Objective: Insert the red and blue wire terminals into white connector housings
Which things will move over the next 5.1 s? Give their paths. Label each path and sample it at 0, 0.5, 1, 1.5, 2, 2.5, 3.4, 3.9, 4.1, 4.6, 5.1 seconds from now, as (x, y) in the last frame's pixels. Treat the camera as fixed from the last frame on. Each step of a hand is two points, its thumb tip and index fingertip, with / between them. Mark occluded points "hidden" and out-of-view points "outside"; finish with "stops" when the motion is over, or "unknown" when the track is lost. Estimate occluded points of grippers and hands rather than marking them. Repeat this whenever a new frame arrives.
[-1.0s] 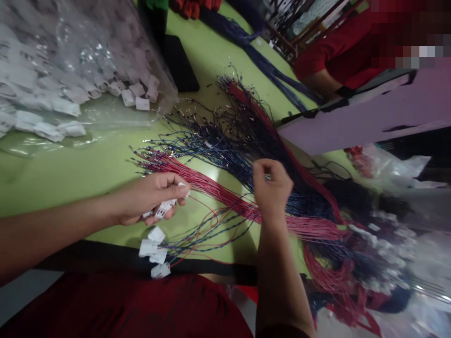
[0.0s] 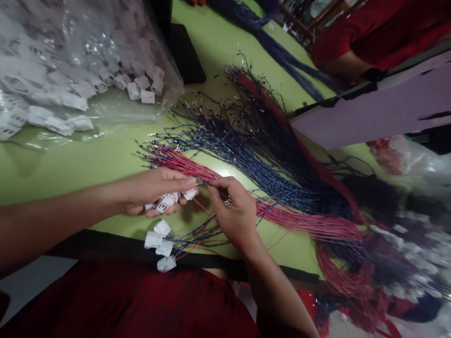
white connector housing: (190, 193) (187, 198) (191, 191) (192, 190) (193, 193) (192, 191) (193, 198) (191, 200) (191, 199) (189, 256) (189, 256)
handful of white connector housings: (166, 202) (168, 208) (169, 200) (169, 199) (170, 204) (169, 201) (170, 207) (170, 208) (170, 208) (171, 199) (167, 220)
red wire with terminal: (206, 209) (200, 215) (203, 206) (201, 205) (204, 208) (206, 205) (203, 210) (196, 209) (196, 207) (221, 229) hidden
blue wire with terminals: (209, 184) (204, 189) (208, 190) (204, 190) (204, 188) (210, 189) (202, 199) (197, 196) (198, 196) (227, 247) hidden
red wire with terminal: hidden hidden hidden hidden hidden hidden hidden hidden hidden (226, 182) (196, 185)
left hand: (198, 181)/(192, 196) (196, 192)/(194, 199) (194, 181)/(195, 184) (191, 177)/(191, 190) (197, 183)/(190, 193) (194, 180)/(190, 191) (197, 188)/(192, 194) (196, 192)/(189, 196) (197, 191)/(188, 196) (182, 208)/(191, 199) (198, 206)/(195, 210)
right hand: (212, 186)/(207, 187) (203, 193)/(203, 195) (212, 194)/(210, 199) (205, 194)/(203, 207) (204, 193)/(201, 193) (216, 192)/(211, 202) (207, 200)/(204, 212) (199, 198)/(196, 209) (202, 196)/(197, 207) (228, 179)/(221, 182) (204, 188)/(197, 192)

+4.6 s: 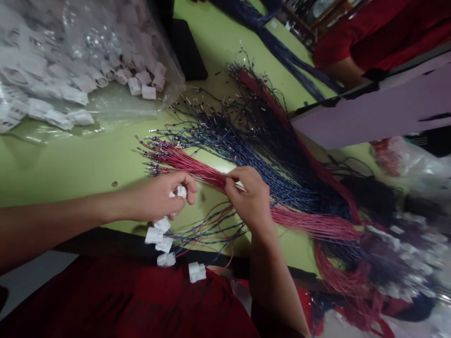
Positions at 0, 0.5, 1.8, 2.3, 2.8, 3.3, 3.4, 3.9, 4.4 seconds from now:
white connector housing: (180, 192) hidden (180, 209) (173, 204) (193, 187) (193, 186) (193, 185) (194, 189) (190, 186)
handful of white connector housings: (171, 195) (167, 216) (166, 217) (164, 213) (169, 203) (167, 197) (166, 198) (168, 201) (169, 204)
red wire with terminal: (227, 179) (197, 182) (202, 196) (191, 183) (208, 188) (213, 187) (213, 189) (204, 191) (200, 187)
left hand: (183, 204)/(192, 196) (198, 202)/(195, 207) (200, 192)/(214, 192) (200, 184)/(206, 189) (200, 185)/(197, 187) (197, 180)/(197, 182) (196, 180)/(196, 183) (200, 183)/(199, 187) (198, 186)/(198, 192)
right hand: (229, 176)/(222, 180) (205, 184)/(198, 189) (202, 63)/(191, 36) (192, 182)/(188, 170) (208, 191)/(200, 191) (217, 190)/(211, 193) (216, 192)/(209, 198) (210, 193)/(202, 198) (202, 193)/(196, 203)

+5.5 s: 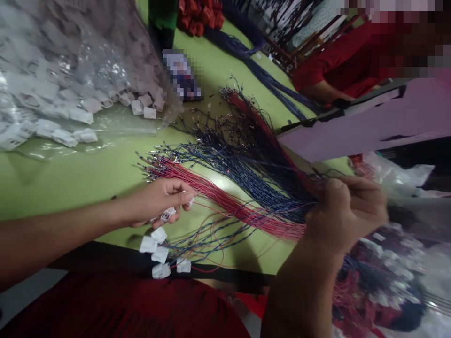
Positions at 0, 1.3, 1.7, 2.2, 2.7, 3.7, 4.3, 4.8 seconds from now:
white connector housing: (189, 199) (188, 205) (184, 206) (187, 202) (188, 204) (187, 203) (186, 207) (185, 209)
red wire with terminal: (211, 208) (207, 218) (201, 217) (199, 212) (197, 212) (198, 212) (194, 213) (191, 215)
blue wire with terminals: (319, 176) (212, 197) (205, 201) (208, 201) (202, 201) (202, 204) (198, 206) (195, 207)
left hand: (194, 195)/(192, 198) (194, 202)/(191, 206) (193, 199)/(188, 210) (194, 197)/(187, 196) (197, 199)/(188, 201) (193, 195)/(188, 200) (194, 199)/(186, 205) (193, 202)/(186, 209)
right hand: (328, 179)/(331, 179) (211, 197)/(209, 197) (205, 204)/(201, 205) (203, 203)/(201, 212) (198, 202)/(196, 213) (207, 204)/(203, 212) (203, 206)/(197, 214) (195, 206)/(190, 212)

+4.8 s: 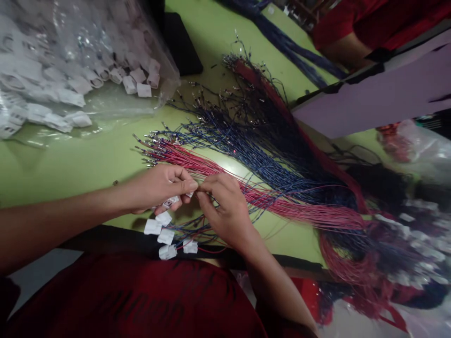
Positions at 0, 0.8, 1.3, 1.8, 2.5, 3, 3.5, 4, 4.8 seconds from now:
white connector housing: (190, 192) (181, 261) stops
white connector housing: hidden (183, 187) (186, 187) (188, 178) stops
handful of white connector housings: (170, 201) (158, 201) (160, 219) (157, 204) (167, 189) (167, 193) stops
red wire with terminal: (196, 197) (218, 250) hidden hidden hidden hidden hidden hidden hidden
blue wire with terminals: (199, 189) (221, 232) hidden hidden hidden hidden hidden hidden hidden
red wire with terminal: hidden (229, 170) (181, 199) (209, 180) (205, 183) (204, 185) (206, 179) (216, 191) (215, 192)
blue wire with terminals: hidden hidden hidden hidden hidden hidden hidden (301, 148) (269, 107)
left hand: (197, 184)/(190, 191) (187, 199)/(193, 189) (200, 200)/(201, 190) (199, 180)/(186, 187) (193, 175)/(187, 182) (197, 179)/(192, 185) (198, 180)/(193, 185) (197, 177)/(193, 182) (196, 179)/(198, 180)
right hand: (200, 188)/(194, 194) (232, 171)/(226, 173) (193, 201)/(191, 208) (213, 181)/(207, 180) (211, 186)/(206, 189) (208, 186)/(202, 190) (216, 169)/(210, 176) (311, 147)/(309, 146) (265, 99)/(266, 104)

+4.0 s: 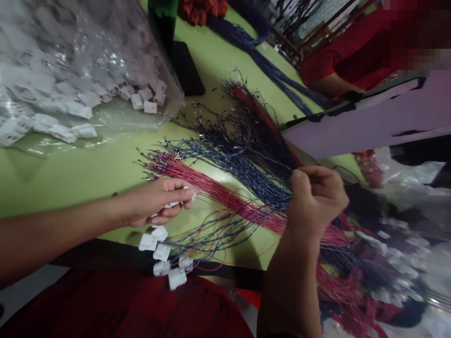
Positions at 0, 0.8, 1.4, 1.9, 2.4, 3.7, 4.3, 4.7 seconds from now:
white connector housing: (190, 193) (189, 195) (192, 196) (192, 199) (190, 202) (196, 202) stops
red wire with terminal: (214, 207) (213, 208) (214, 209) (206, 210) stops
blue wire with terminals: (290, 171) (262, 131) (338, 123) (209, 194) (207, 198) (205, 197) (208, 200) (206, 207)
right hand: (299, 171)/(297, 169) (260, 124)/(260, 128) (314, 138)/(315, 140) (208, 197)/(209, 200) (207, 202)/(207, 203) (206, 204)/(203, 210) (215, 203)/(208, 210) (212, 210)/(209, 222)

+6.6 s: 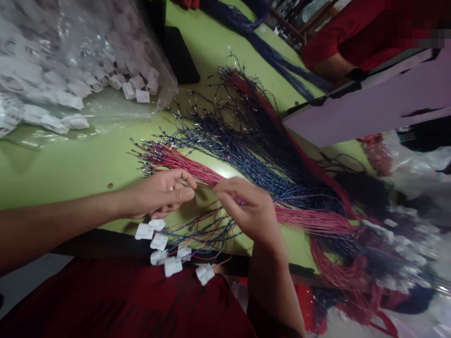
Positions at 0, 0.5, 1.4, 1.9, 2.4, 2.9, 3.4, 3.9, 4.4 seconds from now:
white connector housing: hidden (172, 204) (186, 182) (187, 183) (190, 183) (188, 185) (187, 184) (190, 185) (187, 193)
red wire with terminal: hidden (219, 178) (220, 201) (204, 184) (200, 188) (198, 188) (196, 185) (215, 203) (205, 214)
blue wire with terminals: hidden hidden hidden hidden hidden hidden hidden (268, 159) (175, 165)
left hand: (196, 193)/(191, 189) (191, 195)/(190, 195) (191, 175)/(189, 181) (190, 176)/(189, 181) (191, 177)/(187, 183) (195, 186)/(186, 189) (195, 185)/(188, 187) (193, 182)/(188, 185) (195, 188)/(192, 185)
right hand: (214, 193)/(208, 197) (224, 181)/(218, 185) (225, 208)/(224, 208) (207, 187)/(202, 188) (204, 190)/(199, 200) (201, 193)/(194, 200) (205, 186)/(197, 191) (265, 161)/(264, 159) (184, 172)/(176, 176)

